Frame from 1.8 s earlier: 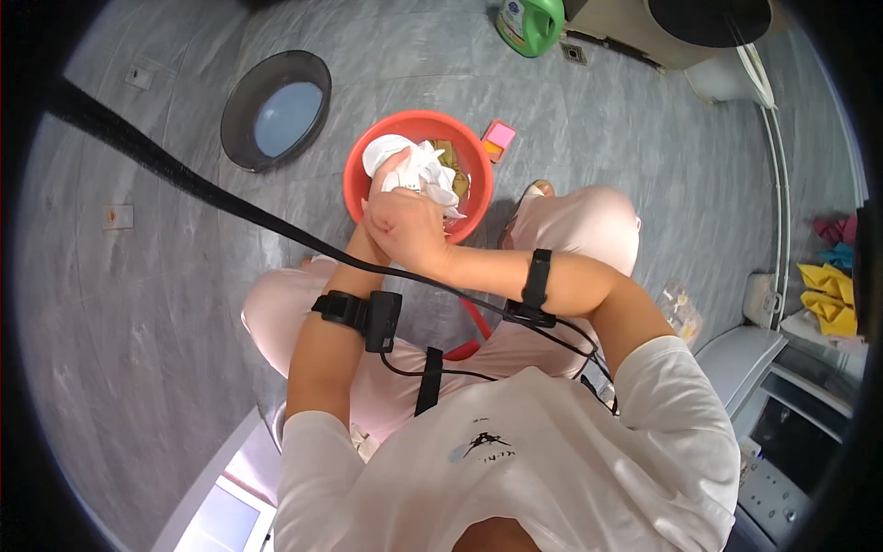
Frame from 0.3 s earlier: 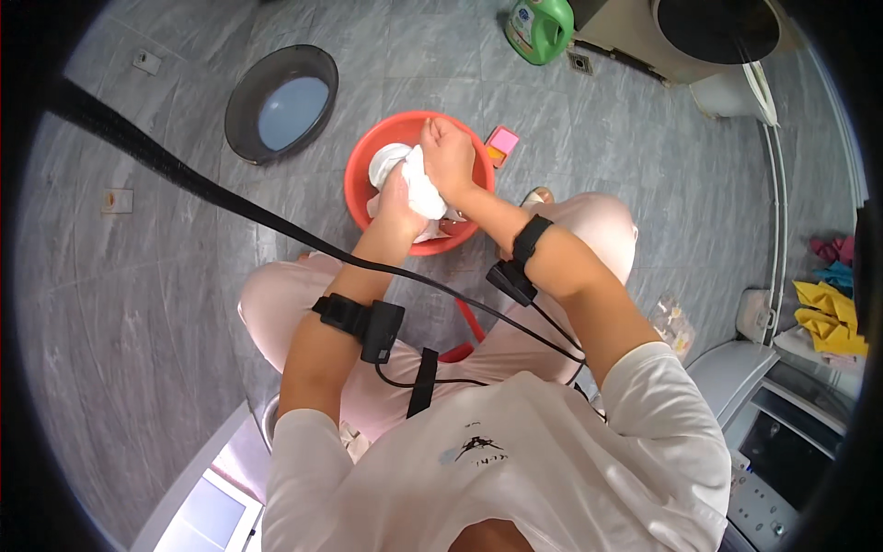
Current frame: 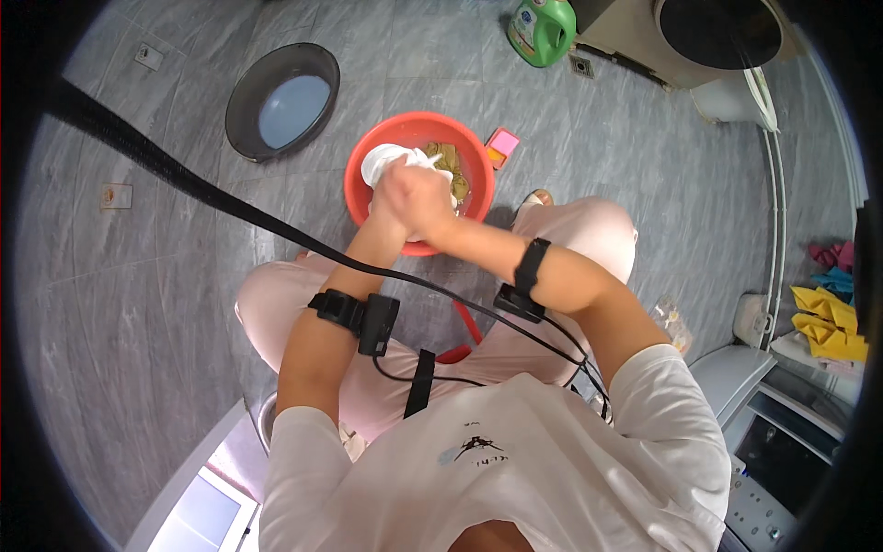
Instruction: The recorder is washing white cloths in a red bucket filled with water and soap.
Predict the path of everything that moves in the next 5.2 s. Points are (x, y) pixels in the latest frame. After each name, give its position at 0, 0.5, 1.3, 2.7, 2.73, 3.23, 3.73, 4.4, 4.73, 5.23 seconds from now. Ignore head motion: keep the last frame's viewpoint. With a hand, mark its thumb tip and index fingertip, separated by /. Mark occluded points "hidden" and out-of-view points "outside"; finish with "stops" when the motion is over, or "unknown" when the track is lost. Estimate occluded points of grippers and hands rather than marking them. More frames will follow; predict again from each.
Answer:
white cloth garment: (403, 160) (416, 163) (425, 168) (427, 193) (428, 194) (427, 189) (419, 191) (421, 194) (422, 171) (401, 179)
left hand: (405, 158)/(426, 155) (379, 147)/(414, 140) (394, 166)/(425, 163) (416, 157)/(434, 157) (416, 156)/(435, 156) (418, 156)/(436, 151) (414, 161)/(430, 157) (411, 157)/(430, 157) (397, 155)/(418, 154) (377, 142)/(407, 133)
right hand: (391, 172)/(405, 185) (401, 155)/(435, 140) (372, 219)/(396, 219) (423, 134)/(433, 149) (421, 136)/(431, 150) (416, 134)/(429, 145) (418, 147)/(426, 153) (424, 139)/(431, 150) (368, 189)/(378, 190) (401, 124)/(403, 123)

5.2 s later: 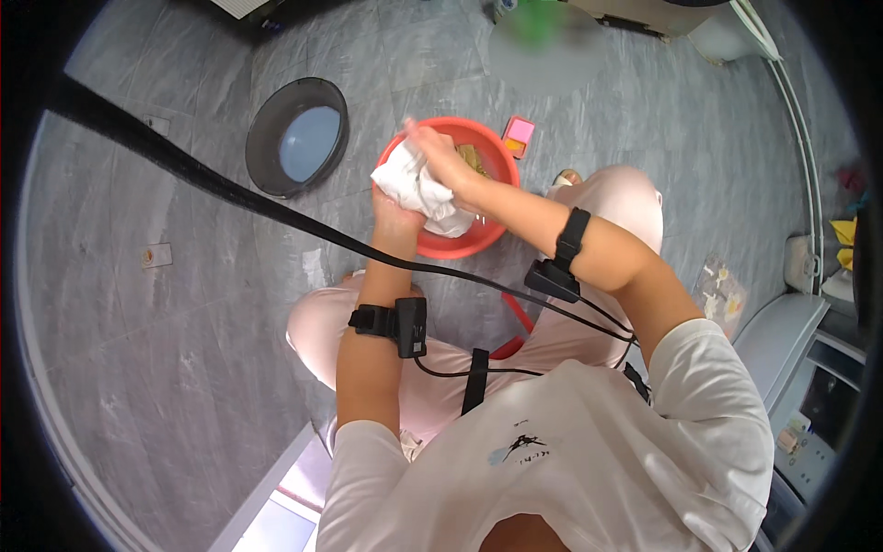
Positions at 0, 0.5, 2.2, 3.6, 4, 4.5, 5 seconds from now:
white cloth garment: (419, 188) (437, 164) (439, 172) (424, 164) (423, 158) (407, 181) (410, 185)
left hand: (387, 157)/(415, 141) (388, 168)/(422, 156) (410, 177)/(430, 172) (403, 158)/(422, 149) (396, 159)/(413, 148) (405, 152)/(427, 142) (412, 149)/(431, 137)
right hand: (404, 135)/(408, 133) (394, 215)/(401, 203) (403, 192)/(413, 197) (399, 209)/(418, 194) (401, 226)/(412, 205) (389, 191)/(406, 186) (395, 167)/(409, 170)

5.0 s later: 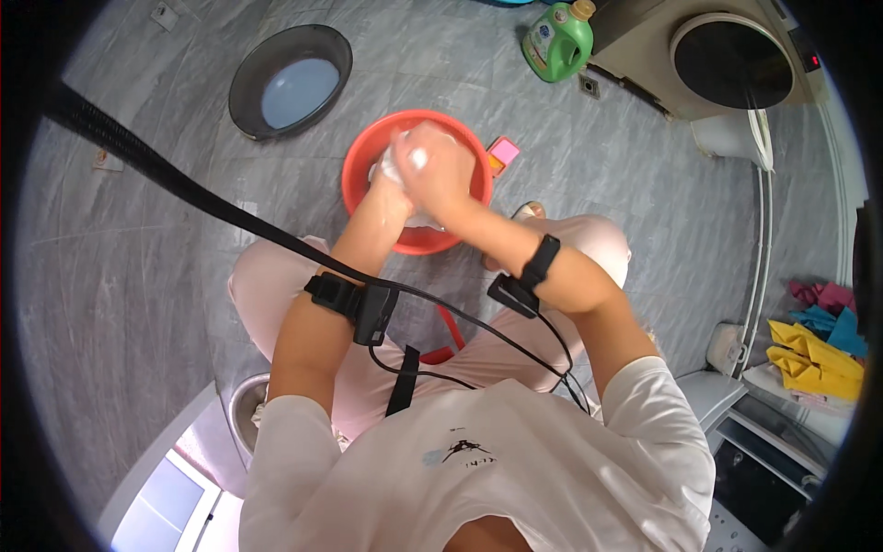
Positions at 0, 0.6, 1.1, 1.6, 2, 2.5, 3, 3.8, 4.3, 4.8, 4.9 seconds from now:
white cloth garment: (397, 168) (390, 168) (424, 177) (398, 148) (451, 143) (420, 139) (406, 148) (415, 149) stops
left hand: (409, 134)/(432, 129) (396, 137)/(413, 140) (409, 132)/(434, 130) (395, 137)/(420, 132) (402, 141)/(429, 132) (402, 141)/(423, 134) (407, 139)/(431, 138) (387, 135)/(412, 131) (388, 137)/(419, 136) (384, 136)/(415, 137) (384, 135)/(412, 134)
right hand: (394, 146)/(405, 154) (385, 150)/(398, 158) (413, 120)/(420, 120) (385, 170)/(398, 155) (391, 162)/(403, 156) (379, 179)/(389, 171) (391, 160)/(405, 156) (375, 192)/(385, 182) (374, 187)/(386, 182) (381, 177)/(394, 171) (376, 189)/(390, 178)

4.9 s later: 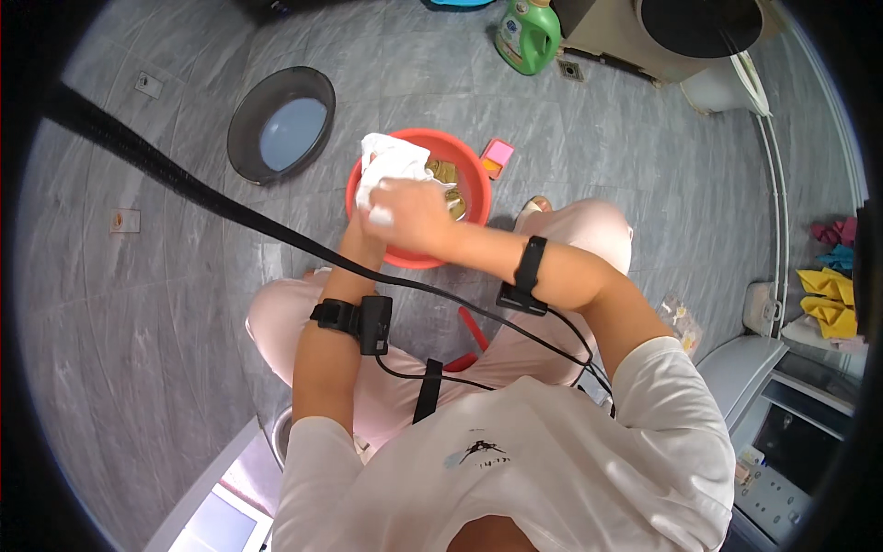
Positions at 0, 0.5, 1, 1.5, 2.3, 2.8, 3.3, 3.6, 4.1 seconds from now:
white cloth garment: (397, 164) (408, 173) (417, 179) (402, 175) (417, 167) (434, 165) (412, 180) (413, 184) (410, 169)
left hand: (371, 161)/(396, 155) (423, 166)/(416, 153) (359, 160)/(390, 159) (359, 157)/(377, 149) (412, 154)/(419, 147) (408, 165)/(419, 171) (389, 165)/(409, 156) (372, 167)/(402, 155) (379, 159)/(405, 151)
right hand: (369, 213)/(382, 201) (412, 124)/(420, 132) (410, 129)/(410, 111) (447, 213)/(436, 184) (412, 130)/(431, 122) (411, 130)/(422, 117) (397, 174)/(415, 165) (368, 214)/(376, 200) (389, 172)/(402, 174)

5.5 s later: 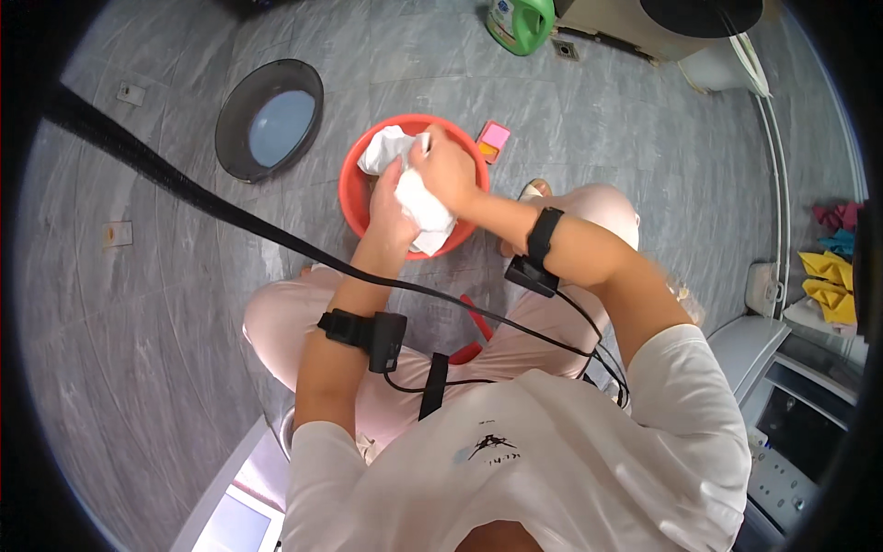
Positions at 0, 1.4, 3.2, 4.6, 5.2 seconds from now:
white cloth garment: (417, 195) (393, 172) (378, 175) (404, 181) (386, 182)
left hand: (398, 158)/(420, 149) (376, 160)/(395, 148) (361, 154)/(391, 148) (380, 155)/(387, 150) (428, 178)/(407, 158)
right hand: (402, 154)/(420, 166) (356, 220)/(376, 223) (356, 218)/(370, 217) (405, 144)/(418, 144) (391, 152)/(388, 158)

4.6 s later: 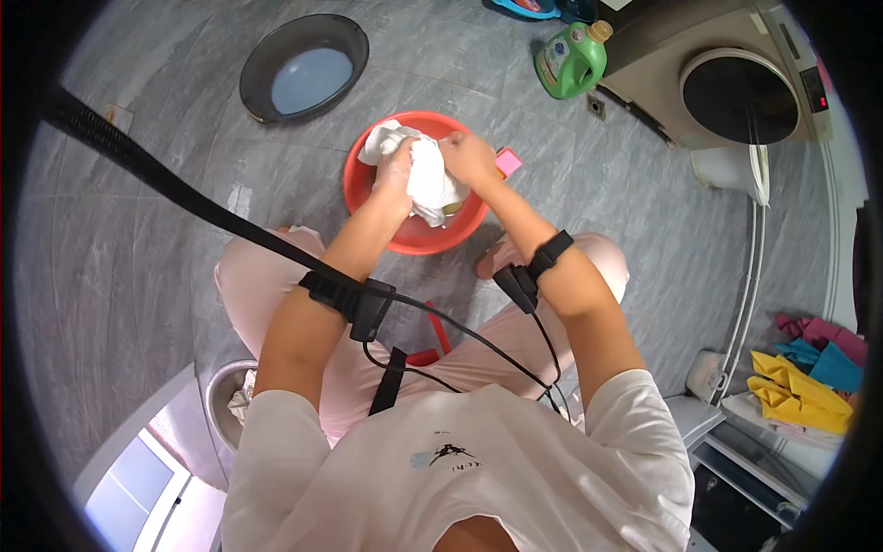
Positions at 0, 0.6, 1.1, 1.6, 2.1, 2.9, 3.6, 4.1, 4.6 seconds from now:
white cloth garment: (426, 172) (411, 167) (412, 178) (417, 163) (444, 164) (437, 161) (444, 165) (439, 182) (435, 191)
left hand: (416, 139)/(421, 138) (455, 177)/(438, 152) (395, 148)/(429, 151) (401, 137)/(436, 136) (422, 126)/(445, 127) (407, 156)/(372, 126) (398, 136)/(414, 132) (398, 115)/(441, 120) (414, 127)/(435, 131)
right hand: (441, 139)/(451, 144) (429, 140)/(420, 146) (382, 177)/(392, 174) (394, 153)/(421, 142) (449, 110)/(458, 110) (455, 120)/(456, 102) (489, 92)/(502, 89) (429, 109)/(440, 119) (432, 120)/(438, 128)

